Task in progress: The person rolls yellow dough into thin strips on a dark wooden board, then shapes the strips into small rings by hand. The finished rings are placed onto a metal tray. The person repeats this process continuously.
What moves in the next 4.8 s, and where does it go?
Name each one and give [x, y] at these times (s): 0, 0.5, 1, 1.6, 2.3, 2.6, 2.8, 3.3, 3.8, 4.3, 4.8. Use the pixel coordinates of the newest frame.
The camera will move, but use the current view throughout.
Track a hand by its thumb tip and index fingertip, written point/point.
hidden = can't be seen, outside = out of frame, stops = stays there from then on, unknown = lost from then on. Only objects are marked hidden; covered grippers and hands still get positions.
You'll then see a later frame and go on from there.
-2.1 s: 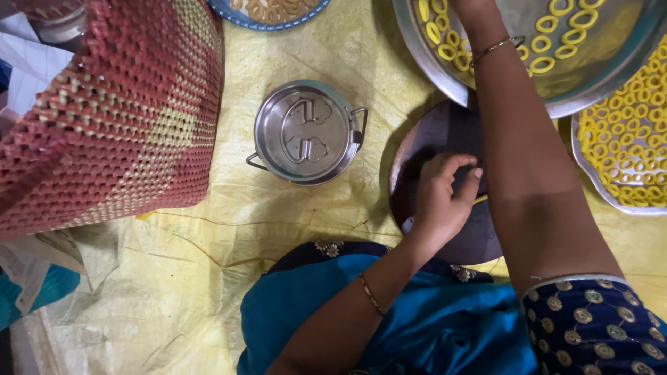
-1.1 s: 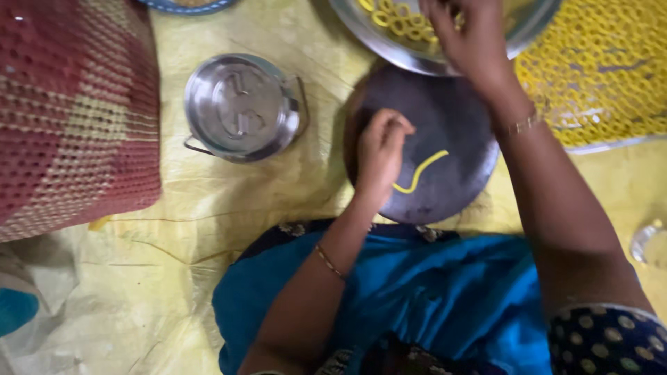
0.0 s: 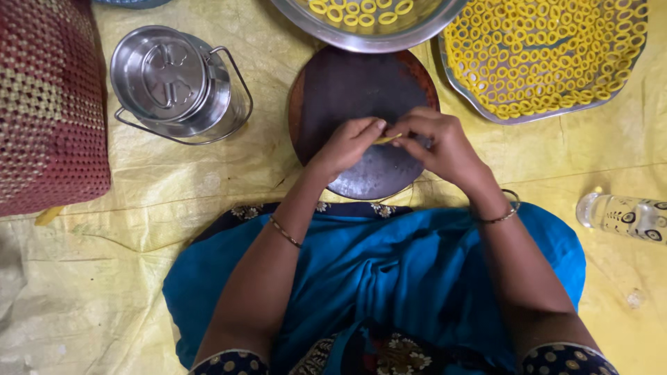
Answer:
long yellow dough strip: [385, 140] [396, 123] [364, 135] [374, 157] [362, 156] [370, 124] [359, 137] [334, 156] [333, 161] [347, 135] [349, 166]
left hand: [381, 123]/[390, 133] [375, 137]/[380, 134] [327, 94]/[318, 87] [320, 87]/[315, 82] [304, 78]/[303, 72] [305, 79]/[305, 72] [305, 79]/[304, 73] [305, 78]/[307, 74] [310, 80]/[311, 76] [315, 82]/[316, 77] [318, 84]/[319, 81]
right hand: [400, 143]/[394, 133] [421, 119]/[420, 110] [376, 110]/[383, 77] [321, 182]/[323, 128] [297, 177]/[297, 128] [292, 101]/[292, 63] [290, 134]/[288, 95] [328, 148]/[336, 101] [329, 162]/[333, 115] [333, 113]/[343, 66] [343, 189]/[350, 141]

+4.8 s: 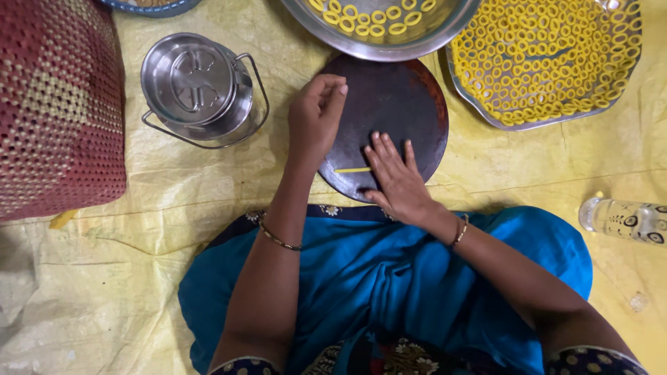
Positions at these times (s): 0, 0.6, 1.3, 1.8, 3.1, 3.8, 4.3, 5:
long yellow dough strip: [367, 169] [377, 132] [400, 135] [410, 128] [415, 133] [403, 138] stops
left hand: [344, 87]/[344, 83] [354, 93]/[349, 89] [390, 129]/[387, 115] [399, 136]/[391, 132] [410, 132]/[414, 134] [398, 126]/[404, 137] [401, 138]/[400, 139] [399, 138]/[397, 143]
right hand: [361, 191]/[369, 144] [417, 134]/[421, 106] [418, 138]/[421, 131] [440, 128]/[438, 121] [415, 137]/[433, 108] [422, 132]/[420, 118] [408, 147]/[406, 130] [407, 145]/[405, 135]

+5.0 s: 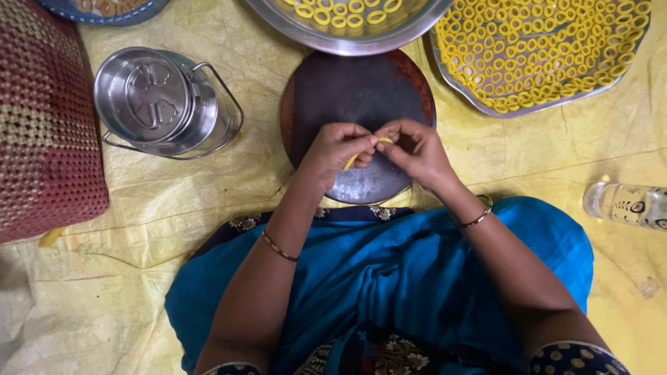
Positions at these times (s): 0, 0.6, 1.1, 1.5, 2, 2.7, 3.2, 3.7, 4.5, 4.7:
long yellow dough strip: [382, 140] [382, 134] [382, 135] [389, 138] [382, 129] [366, 118] [361, 115] [351, 102] [364, 103] [366, 100]
left hand: [373, 138]/[373, 143] [377, 133]/[373, 121] [376, 137]/[374, 130] [385, 145]/[387, 142] [373, 131]/[381, 128] [359, 118]/[368, 116] [358, 116]/[361, 111] [346, 107]/[351, 103] [351, 108]/[364, 106] [351, 106]/[368, 104]
right hand: [382, 145]/[378, 135] [387, 137]/[391, 107] [389, 142]/[391, 109] [396, 137]/[398, 103] [403, 128]/[412, 94] [399, 130]/[399, 113] [395, 137]/[393, 122] [387, 142]/[384, 128] [384, 122]/[385, 107] [374, 118]/[379, 102]

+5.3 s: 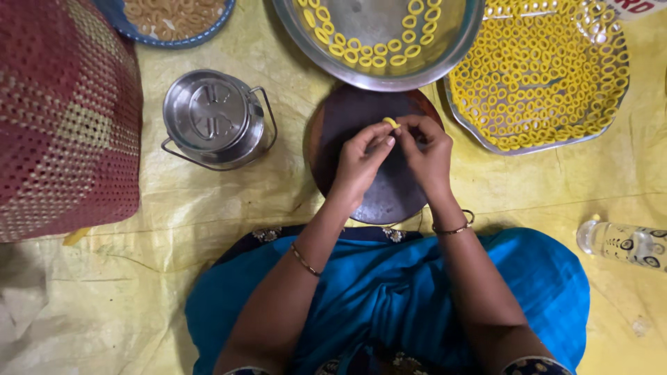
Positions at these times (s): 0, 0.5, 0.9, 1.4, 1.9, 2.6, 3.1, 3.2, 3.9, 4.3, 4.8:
long yellow dough strip: [391, 123] [404, 48] [381, 48] [378, 60] stops
short yellow dough piece: [375, 158] [375, 158] [375, 158] [375, 158] [363, 159] [399, 170] [429, 177] [432, 175] [437, 178] [408, 179] [415, 171]
left hand: [392, 138]/[394, 125] [383, 129]/[387, 125] [377, 122]/[384, 122] [354, 109]/[365, 111] [349, 114]/[346, 108] [383, 171]/[382, 169] [400, 249]/[395, 242] [404, 254]/[395, 244] [409, 225]/[413, 225] [400, 193]/[406, 178] [406, 178]/[407, 171]
right hand: [399, 129]/[401, 121] [410, 52]/[414, 45] [383, 52]/[384, 45] [402, 53]/[399, 44] [378, 167]/[375, 153] [408, 186]/[409, 180] [446, 205]/[450, 200] [449, 206]/[453, 202] [450, 213]/[456, 202] [437, 210]/[447, 185] [435, 189]/[443, 171]

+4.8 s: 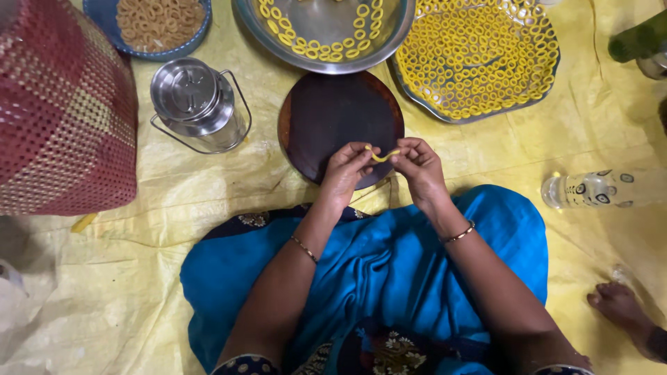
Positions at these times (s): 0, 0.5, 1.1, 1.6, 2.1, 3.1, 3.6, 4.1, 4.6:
left hand: [367, 152]/[368, 147] [371, 146]/[374, 138] [372, 148]/[376, 145] [377, 153]/[379, 152] [379, 162]/[380, 164] [379, 161]/[383, 164] [370, 150]/[376, 151] stops
right hand: [393, 157]/[398, 141] [386, 148]/[389, 135] [385, 151]/[384, 145] [384, 157]/[386, 145] [382, 159]/[384, 146] [386, 157]/[386, 147] [393, 150]/[393, 141] [394, 157]/[377, 141] [392, 152]/[387, 139]

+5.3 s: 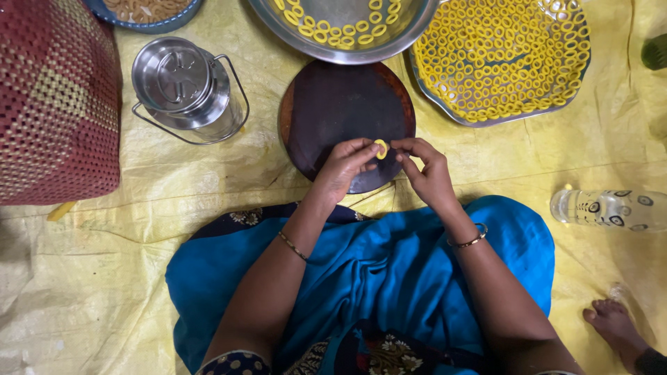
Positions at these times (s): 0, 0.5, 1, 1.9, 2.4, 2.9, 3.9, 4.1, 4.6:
short yellow dough piece: [380, 149] [376, 150] [377, 143] [392, 146] [404, 136] [390, 2] [360, 42] [361, 44] hidden
left hand: [374, 145]/[382, 149] [368, 139]/[381, 144] [370, 144]/[377, 145] [390, 151]/[397, 151] [368, 135]/[368, 133] [368, 127]/[367, 121] [375, 128]/[375, 122] stops
right hand: [399, 156]/[395, 145] [398, 156]/[393, 145] [397, 158]/[393, 145] [398, 150]/[399, 143] [407, 133]/[409, 130] [393, 4]/outside [368, 39]/[362, 36] [367, 23]/[365, 17] outside

